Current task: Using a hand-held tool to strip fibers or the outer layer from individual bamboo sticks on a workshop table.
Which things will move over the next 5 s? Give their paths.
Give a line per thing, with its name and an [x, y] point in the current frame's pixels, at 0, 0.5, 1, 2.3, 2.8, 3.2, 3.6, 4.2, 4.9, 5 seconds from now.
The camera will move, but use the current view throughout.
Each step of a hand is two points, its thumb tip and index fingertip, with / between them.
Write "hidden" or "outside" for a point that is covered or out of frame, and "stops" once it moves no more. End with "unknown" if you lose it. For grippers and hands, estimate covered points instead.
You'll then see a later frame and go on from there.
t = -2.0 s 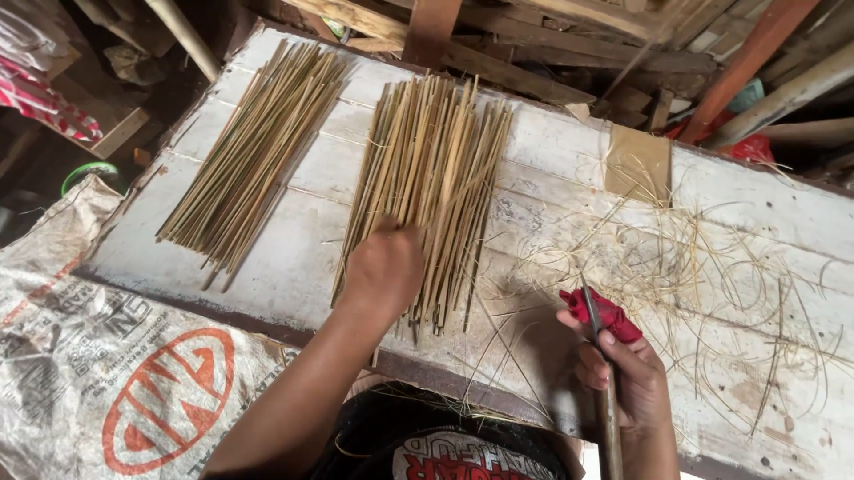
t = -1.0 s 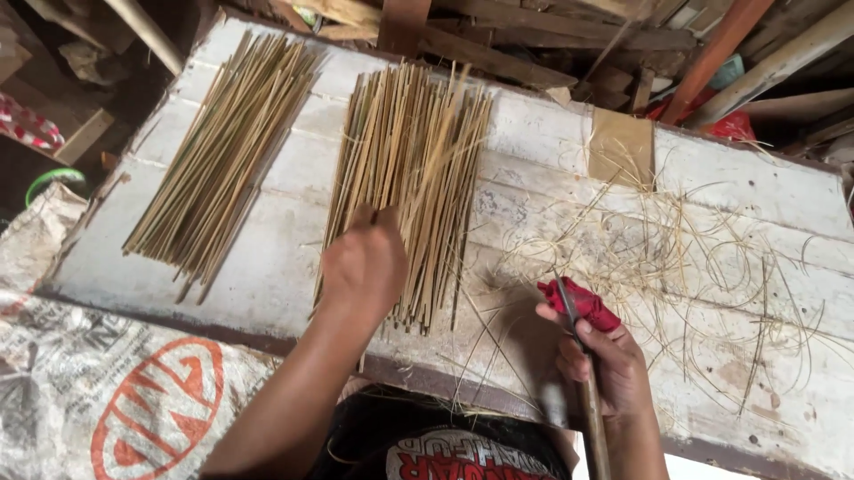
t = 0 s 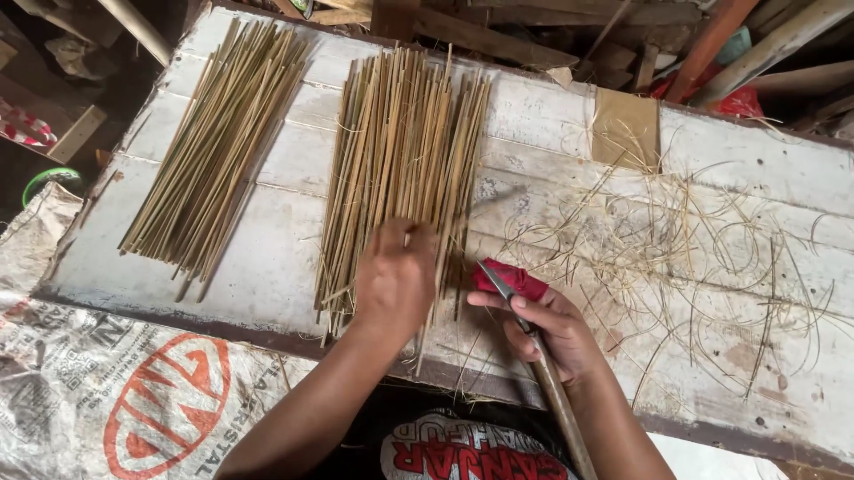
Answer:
long-handled knife: [544, 367] [566, 338] [534, 300] [660, 365] [661, 373] [585, 384] [552, 390] [577, 384] [649, 360] [548, 389]
thin bamboo stick: [460, 216] [438, 232] [391, 141] [528, 300] [542, 298] [555, 292] [561, 283] [527, 294] [528, 291] [553, 285]
thin bamboo stick: [451, 253] [422, 235] stops
left hand: [427, 250]/[431, 237] [425, 293]/[416, 289] [361, 268]/[374, 263] [442, 346]/[449, 342] [454, 352]/[461, 349] [473, 349]/[482, 343] [481, 345]/[489, 341] [466, 335]/[471, 333] [453, 331]/[459, 323] [469, 321]/[478, 316]
right hand: [516, 302]/[492, 276] [534, 251]/[513, 227] [481, 196]/[474, 185] [641, 261]/[619, 231] [632, 270]/[602, 243] [557, 313]/[536, 290] [523, 330]/[501, 312] [547, 307]/[521, 275] [617, 258]/[614, 227] [521, 275]/[515, 270]

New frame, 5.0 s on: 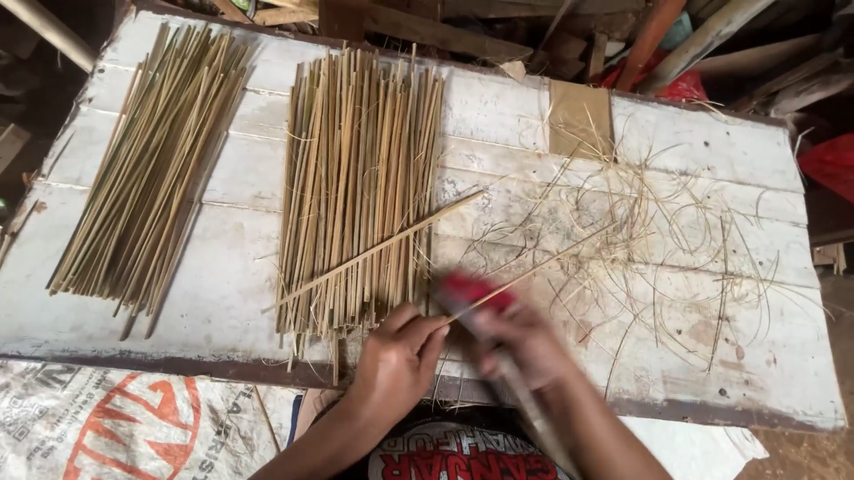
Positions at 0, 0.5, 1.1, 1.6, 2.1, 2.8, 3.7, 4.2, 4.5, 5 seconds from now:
long-handled knife: [518, 387] [531, 383] [537, 367] [569, 356] [524, 378] [524, 389] [611, 364] [600, 373] [612, 356] [569, 370]
thin bamboo stick: [514, 281] [491, 293] [481, 286] [477, 291] [459, 315] [468, 329] [476, 253] [400, 284] [497, 287] [500, 302]
left hand: [434, 327]/[442, 321] [423, 327]/[431, 318] [404, 319]/[403, 330] [398, 331]/[392, 326] [430, 344]/[436, 343] [455, 343]/[453, 358] [463, 298]/[455, 316] [496, 273]/[509, 263] [375, 325]/[393, 304] [456, 336]/[464, 326]
right hand: [482, 274]/[475, 270] [527, 271]/[501, 261] [499, 294]/[478, 267] [533, 274]/[512, 249] [494, 307]/[480, 277] [496, 329]/[473, 316] [626, 300]/[612, 262] [608, 311]/[581, 267] [607, 301]/[594, 265] [542, 299]/[523, 269]

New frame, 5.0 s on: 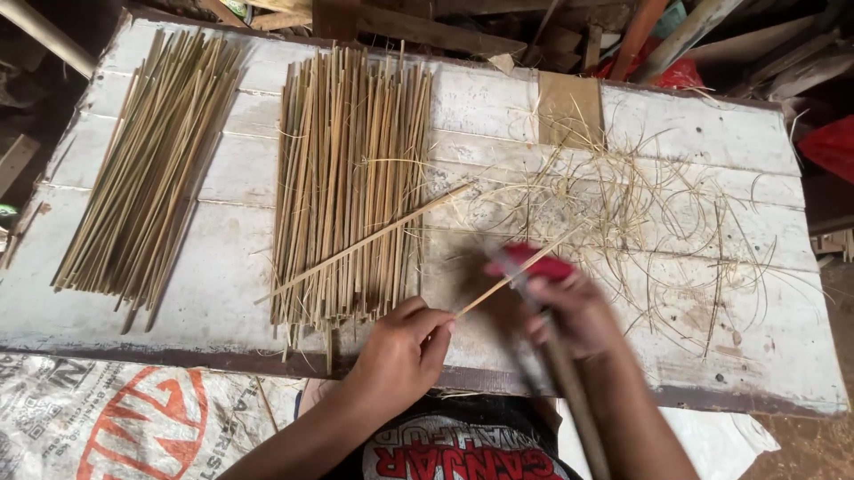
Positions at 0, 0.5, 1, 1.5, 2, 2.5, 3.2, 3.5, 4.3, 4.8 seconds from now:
long-handled knife: [560, 357] [557, 351] [581, 352] [606, 330] [565, 341] [493, 379] [500, 372] [548, 358] [583, 323] [576, 321]
thin bamboo stick: [491, 291] [487, 291] [490, 295] [486, 298] [476, 287] [463, 291] [466, 294] [459, 304] [451, 294] [446, 291]
left hand: [448, 325]/[455, 314] [446, 330]/[450, 324] [448, 335]/[454, 325] [440, 337]/[440, 342] [437, 335]/[451, 328] [420, 337]/[433, 335] [422, 338]/[430, 335] [411, 344]/[419, 340] [403, 336]/[407, 338] [398, 323]/[402, 330]
right hand: [533, 288]/[515, 259] [527, 285]/[508, 254] [548, 272]/[530, 243] [576, 241]/[557, 211] [529, 273]/[517, 237] [458, 321]/[436, 301] [467, 316]/[453, 316] [516, 298]/[509, 247] [556, 256]/[532, 220] [556, 249]/[540, 218]

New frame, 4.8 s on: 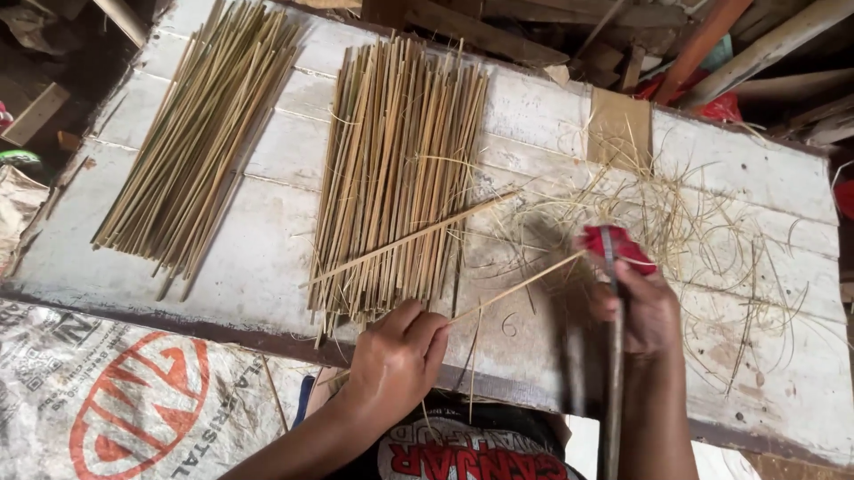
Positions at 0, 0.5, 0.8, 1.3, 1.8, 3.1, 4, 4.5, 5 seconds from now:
long-handled knife: [617, 344] [574, 357] [565, 314] [444, 248] [673, 307] [736, 373] [657, 360] [632, 367] [566, 387]
thin bamboo stick: [494, 299] [479, 308] [397, 253] [211, 142] [239, 140] stops
thin bamboo stick: [412, 236] [412, 236] [412, 236] [412, 236] [418, 230] [608, 89] [550, 32] [561, 270] [548, 297]
pile of curly bamboo shavings: [638, 224] [638, 224] [638, 224] [638, 224] [638, 224] [622, 108] [565, 41] hidden hidden
left hand: [442, 324]/[445, 331] [424, 333]/[428, 341] [346, 292]/[356, 302] [223, 147]/[213, 146] [387, 235]/[389, 242] [526, 115]/[535, 123] [476, 70]/[475, 57] [492, 277]/[496, 285] [470, 335]/[476, 327]
right hand: [607, 270]/[589, 237] [553, 289]/[535, 266] [542, 234]/[525, 221] [368, 148]/[358, 126] [689, 213]/[670, 198] [768, 318]/[751, 297] [670, 299]/[657, 282] [640, 278]/[610, 247] [543, 314]/[523, 287]

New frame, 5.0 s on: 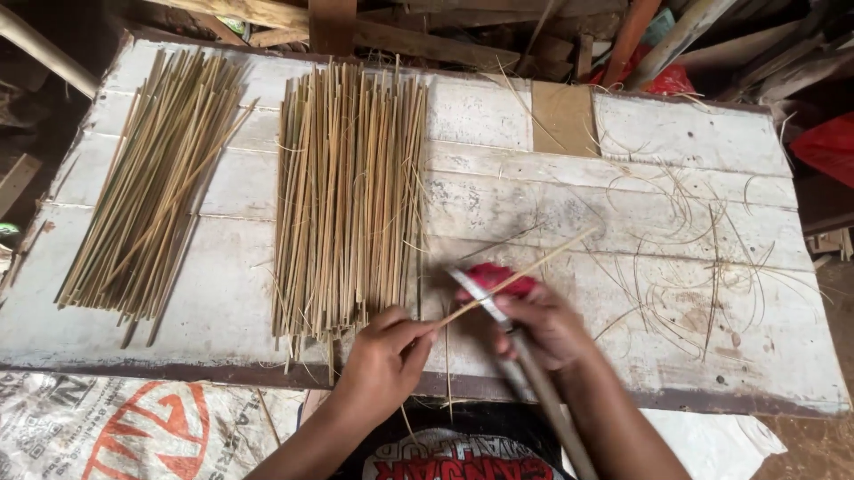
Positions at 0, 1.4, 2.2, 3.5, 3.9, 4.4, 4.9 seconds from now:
long-handled knife: [531, 369] [496, 390] [630, 310] [569, 340] [519, 356] [555, 351] [548, 347]
thin bamboo stick: [504, 284] [503, 279] [486, 286] [491, 281] [493, 274] [492, 280] [486, 282]
left hand: [430, 332]/[436, 325] [431, 351]/[442, 346] [414, 349]/[421, 343] [410, 336]/[417, 327] [414, 329]/[420, 319] [413, 347]/[424, 342] [412, 341]/[418, 332]
right hand: [499, 302]/[479, 278] [467, 327]/[454, 299] [605, 238]/[594, 202] [534, 269]/[515, 239] [483, 296]/[463, 281] [510, 278]/[488, 253] [514, 282]/[491, 259]

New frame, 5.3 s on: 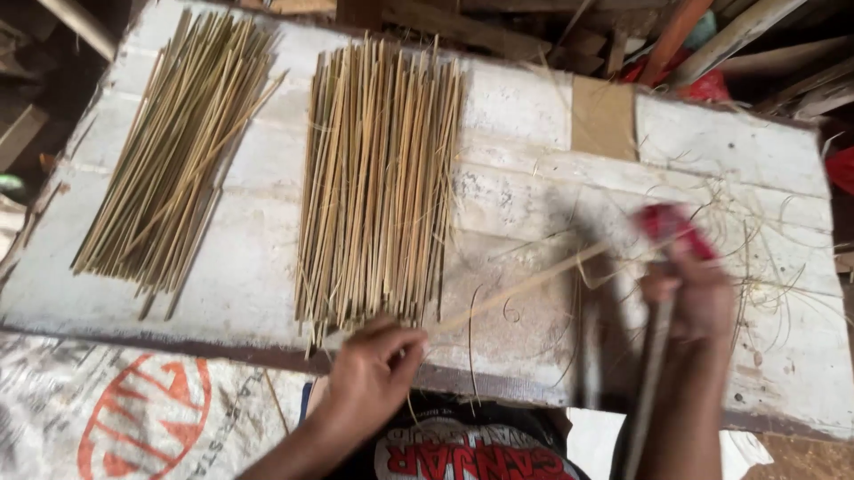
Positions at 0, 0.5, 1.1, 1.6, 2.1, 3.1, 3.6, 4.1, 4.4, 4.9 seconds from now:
long-handled knife: [655, 347] [624, 342] [587, 350] [573, 355] [558, 383] [610, 360] [585, 369] [573, 369] [625, 353] [588, 357]
thin bamboo stick: [500, 296] [517, 289] [503, 279] [492, 297] [470, 323] [446, 164] [337, 303] [468, 307] [495, 312] [489, 304]
left hand: [421, 345]/[428, 345] [431, 338]/[436, 328] [431, 323]/[434, 322] [432, 330]/[438, 314] [456, 347]/[462, 351] [438, 243]/[459, 221] [413, 279]/[420, 272] [441, 328]/[443, 307] [437, 350]/[445, 344] [440, 348]/[442, 354]
right hand: [651, 245]/[643, 218] [599, 265]/[578, 237] [554, 281]/[538, 253] [546, 285]/[522, 258] [520, 312]/[492, 277] [616, 301]/[590, 264] [590, 293]/[550, 277] [545, 306]/[535, 280] [602, 266]/[600, 228] [555, 286]/[541, 242]

